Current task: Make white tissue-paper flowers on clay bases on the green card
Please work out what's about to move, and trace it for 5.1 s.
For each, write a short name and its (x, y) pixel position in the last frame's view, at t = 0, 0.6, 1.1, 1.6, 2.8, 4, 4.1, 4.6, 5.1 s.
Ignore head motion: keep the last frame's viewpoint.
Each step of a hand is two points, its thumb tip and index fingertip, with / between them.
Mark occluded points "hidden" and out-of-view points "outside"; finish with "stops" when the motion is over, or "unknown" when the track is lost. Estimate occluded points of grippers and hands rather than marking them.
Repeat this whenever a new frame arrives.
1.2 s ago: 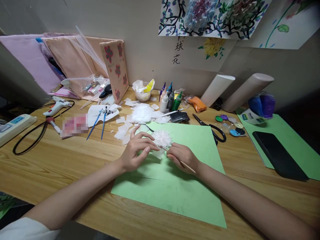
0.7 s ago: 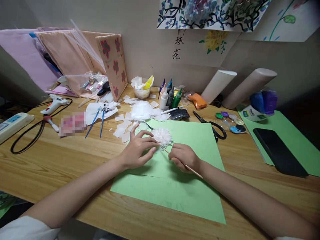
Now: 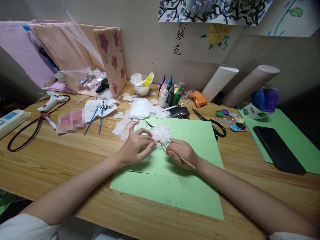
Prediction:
wooden craft stick: (180, 158) (184, 164) (176, 159) (173, 157) (182, 157) (173, 156) (173, 154) (177, 153) (176, 155)
small white tissue square: hidden hidden hidden hidden hidden hidden hidden (143, 124) (153, 142)
left hand: (154, 144)/(158, 148) (154, 144)/(162, 145) (154, 144)/(161, 144) (149, 134)/(146, 142) (140, 126)/(140, 127) (145, 132)/(145, 126) (144, 131)/(145, 127) (146, 130)/(144, 130) (151, 141)/(149, 145)
right hand: (169, 152)/(169, 157) (176, 158)/(172, 163) (165, 152)/(166, 157) (162, 148)/(164, 155) (174, 151)/(172, 160) (162, 151)/(163, 155) (162, 150)/(162, 154) (166, 147)/(165, 153) (169, 151)/(166, 157)

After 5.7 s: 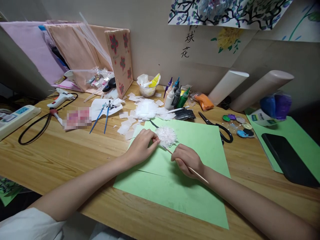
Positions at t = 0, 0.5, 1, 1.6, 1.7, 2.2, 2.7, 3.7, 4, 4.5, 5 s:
wooden craft stick: (186, 166) (182, 163) (185, 165) (191, 173) (190, 173) (181, 162) (178, 159) (168, 160) (175, 166) (170, 161) (191, 149)
left hand: (159, 141)/(157, 143) (159, 140)/(157, 141) (160, 147)/(157, 143) (162, 148)/(160, 147) (162, 147)/(160, 147) (158, 142)/(156, 144) (157, 139)/(155, 142) (155, 136)/(153, 143) (155, 136)/(153, 143) (155, 137)/(153, 143) (159, 140)/(161, 125)
right hand: (178, 159)/(173, 164) (171, 153)/(169, 159) (175, 157)/(172, 162) (182, 166)/(176, 170) (181, 166)/(175, 171) (170, 154)/(168, 158) (167, 152)/(166, 156) (160, 148)/(164, 155) (164, 153)/(167, 160) (160, 151)/(164, 156) (188, 142)/(181, 151)

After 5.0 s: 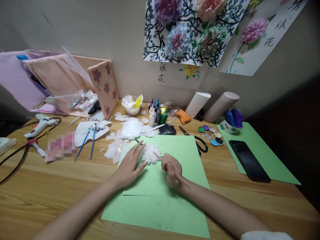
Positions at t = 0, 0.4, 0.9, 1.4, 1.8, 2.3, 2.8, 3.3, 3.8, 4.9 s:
wooden craft stick: (171, 169) (172, 148) (168, 145) (173, 149) (173, 149) (200, 159) (209, 161) (210, 163) stops
green card with white tissue flower: (162, 163) (162, 163) (162, 163) (162, 163) (162, 163) (162, 163) (164, 170) (176, 176) (148, 159) (146, 158)
left hand: (145, 162)/(146, 146) (147, 166)/(148, 146) (142, 159)/(141, 143) (127, 152)/(128, 139) (127, 146)/(127, 135) (121, 134)/(125, 132) (133, 153)/(131, 144) (134, 159)/(134, 151) (102, 144)/(106, 139) (77, 150)/(77, 151)
right hand: (168, 163)/(163, 171) (168, 140)/(165, 147) (164, 140)/(164, 146) (171, 144)/(171, 149) (171, 144)/(170, 149) (189, 150)/(187, 153) (212, 162)/(207, 158) (216, 176)/(215, 175) (176, 157)/(178, 157) (129, 160)/(124, 158)

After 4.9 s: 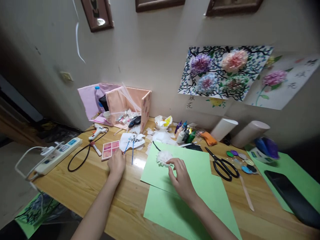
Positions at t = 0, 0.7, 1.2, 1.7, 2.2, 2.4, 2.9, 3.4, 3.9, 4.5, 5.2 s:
blue paintbrush: (126, 148) (204, 168) (317, 212) outside (289, 213) (227, 198) (144, 165) (152, 161) (153, 160) (158, 162) (161, 159)
blue paintbrush: (133, 151) (133, 151) (133, 151) (133, 151) (133, 151) (133, 151) (133, 151) (133, 151) (133, 151) (133, 151) (131, 141)
clear flower-shaped paint palette: (241, 161) (241, 161) (241, 161) (246, 157) (182, 154) (133, 161) (120, 169) stops
left hand: (124, 153)/(123, 154) (193, 178)/(187, 178) (234, 155)/(228, 154) (235, 149)/(229, 147) (170, 150)/(162, 152) (123, 162)/(118, 165) (113, 167)/(110, 173) (112, 153)/(110, 151) (123, 148)/(120, 153) (133, 150)/(130, 151) (131, 143)/(128, 145)
right hand: (171, 168)/(167, 165) (200, 179)/(197, 165) (309, 201)/(292, 186) outside/(303, 189) (277, 200)/(257, 188) (217, 190)/(207, 181) (140, 164)/(135, 164) (147, 160)/(142, 158) (149, 160)/(144, 157) (154, 161)/(148, 157) (158, 159)/(152, 157)

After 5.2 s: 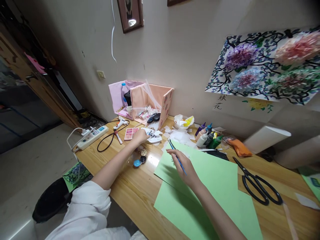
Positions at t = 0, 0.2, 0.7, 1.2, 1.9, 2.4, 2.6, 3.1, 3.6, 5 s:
blue paintbrush: (177, 157) (179, 155) (179, 155) (184, 165) (198, 175) (171, 161) (170, 163) (172, 162) (174, 163) (174, 161)
blue paintbrush: (149, 135) (146, 134) (144, 134) stops
clear flower-shaped paint palette: (138, 157) (138, 157) (138, 157) (138, 157) (145, 157) (154, 144) (153, 143) (156, 143) stops
left hand: (148, 137)/(145, 138) (146, 135)/(144, 133) (135, 132)/(135, 132) (130, 148)/(126, 153) (139, 154)/(135, 156) (148, 140)/(147, 141) (147, 140)/(147, 141) (149, 142)/(149, 143) stops
right hand: (173, 156)/(168, 153) (175, 155)/(169, 152) (176, 155)/(169, 152) (178, 161)/(171, 160) (193, 170)/(184, 167) (169, 160)/(166, 158) (168, 160)/(163, 158) (170, 159)/(166, 161) (170, 158)/(167, 161) (172, 157)/(169, 159)

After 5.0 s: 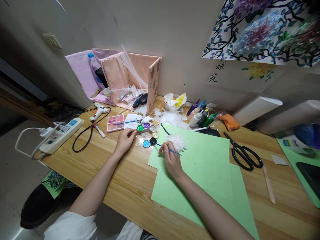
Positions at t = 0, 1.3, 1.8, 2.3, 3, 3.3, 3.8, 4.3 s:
blue paintbrush: (168, 149) (172, 153) (220, 165) (204, 166) (204, 165) (206, 166) (206, 166) (211, 168)
left hand: (137, 131)/(138, 133) (137, 131)/(137, 132) (151, 136)/(150, 142) (177, 157)/(169, 165) (177, 156)/(169, 163) unknown
right hand: (166, 146)/(162, 149) (172, 153)/(168, 150) (214, 163)/(206, 161) (199, 164)/(193, 161) (198, 164)/(193, 162) (200, 164)/(195, 163) (200, 164)/(194, 163) (203, 166)/(198, 167)

